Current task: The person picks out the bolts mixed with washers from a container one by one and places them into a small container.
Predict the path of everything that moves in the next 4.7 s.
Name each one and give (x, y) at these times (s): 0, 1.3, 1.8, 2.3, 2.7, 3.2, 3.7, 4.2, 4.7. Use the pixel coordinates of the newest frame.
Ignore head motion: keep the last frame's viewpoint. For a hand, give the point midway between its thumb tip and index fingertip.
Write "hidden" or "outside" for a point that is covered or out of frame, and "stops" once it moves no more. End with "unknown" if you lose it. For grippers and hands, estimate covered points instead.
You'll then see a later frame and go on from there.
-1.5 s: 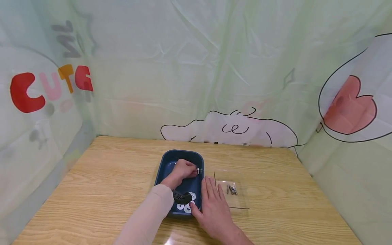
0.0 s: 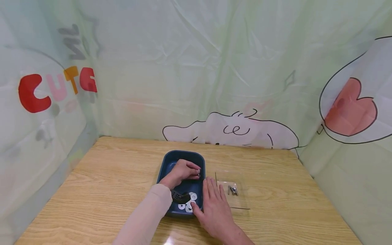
silver metal bolt: (200, 173) (207, 169) (215, 171) (222, 176) (226, 176) (227, 179) (229, 184) (222, 188) (222, 188)
left hand: (209, 169) (218, 164) (226, 168) (232, 170) (236, 173) (238, 175) (239, 178) (236, 173) (224, 163)
right hand: (206, 190) (229, 182) (241, 186) (246, 187) (247, 187) unknown

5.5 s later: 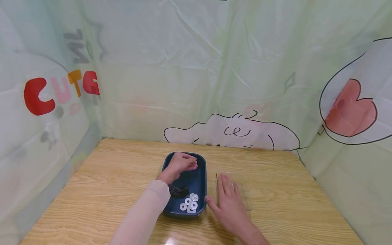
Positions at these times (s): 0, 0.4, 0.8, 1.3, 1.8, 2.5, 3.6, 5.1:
silver metal bolt: hidden hidden hidden hidden hidden (189, 178) (199, 182) (201, 180)
left hand: (205, 159) (196, 158) (191, 160) (188, 159) (196, 164) (195, 168) (207, 178) (212, 175)
right hand: (221, 186) (213, 189) unknown

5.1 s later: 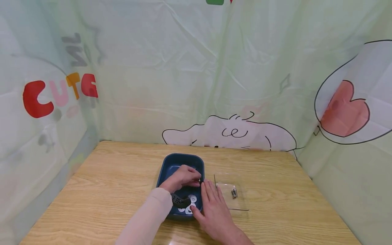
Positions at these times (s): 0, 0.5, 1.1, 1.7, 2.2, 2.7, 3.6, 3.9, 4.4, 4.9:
silver metal bolt: (199, 181) (198, 178) (199, 174) (208, 173) (218, 176) (226, 179) (230, 189) (223, 185) stops
left hand: (210, 176) (208, 172) (210, 168) (219, 166) (230, 170) (237, 176) (240, 180) (235, 175) (226, 168) (215, 163)
right hand: (205, 193) (206, 192) (216, 189) (229, 186) (241, 188) (246, 191) (246, 192) (246, 192) (242, 187) (228, 185)

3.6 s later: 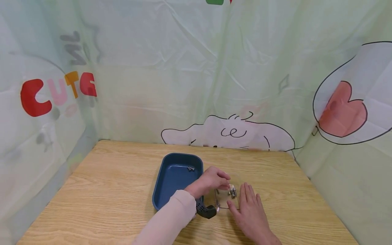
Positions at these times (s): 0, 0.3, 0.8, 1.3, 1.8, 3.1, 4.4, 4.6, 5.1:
silver metal bolt: (229, 189) (222, 185) stops
silver metal bolt: (190, 169) (190, 169) hidden hidden hidden hidden (195, 174) stops
left hand: (239, 180) (234, 175) (225, 168) (214, 162) (203, 161) (201, 163) (204, 170) (205, 171) (207, 173)
right hand: (245, 192) (245, 191) (241, 187) (227, 184) (215, 186) (205, 190) stops

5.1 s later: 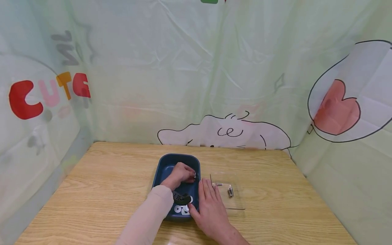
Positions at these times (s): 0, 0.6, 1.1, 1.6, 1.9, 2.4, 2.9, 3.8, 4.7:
silver metal bolt: (194, 176) (195, 178) (196, 173) (202, 169) (209, 172) (220, 177) (226, 182) (221, 196) (221, 196)
left hand: (204, 173) (204, 174) (206, 169) (212, 165) (219, 167) (230, 173) (236, 179) (230, 174) (202, 163)

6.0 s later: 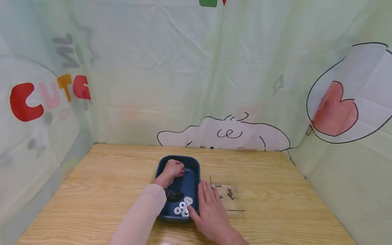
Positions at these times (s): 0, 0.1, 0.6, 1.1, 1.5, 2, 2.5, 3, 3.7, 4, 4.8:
silver metal bolt: (186, 171) (186, 171) (190, 172) (193, 176) (193, 179) (194, 181) (195, 183) (195, 178) (204, 173) (210, 174) (226, 182)
left hand: (192, 165) (194, 165) (198, 167) (202, 172) (202, 175) (203, 177) (204, 178) (205, 173) (214, 167) (220, 168) (236, 178)

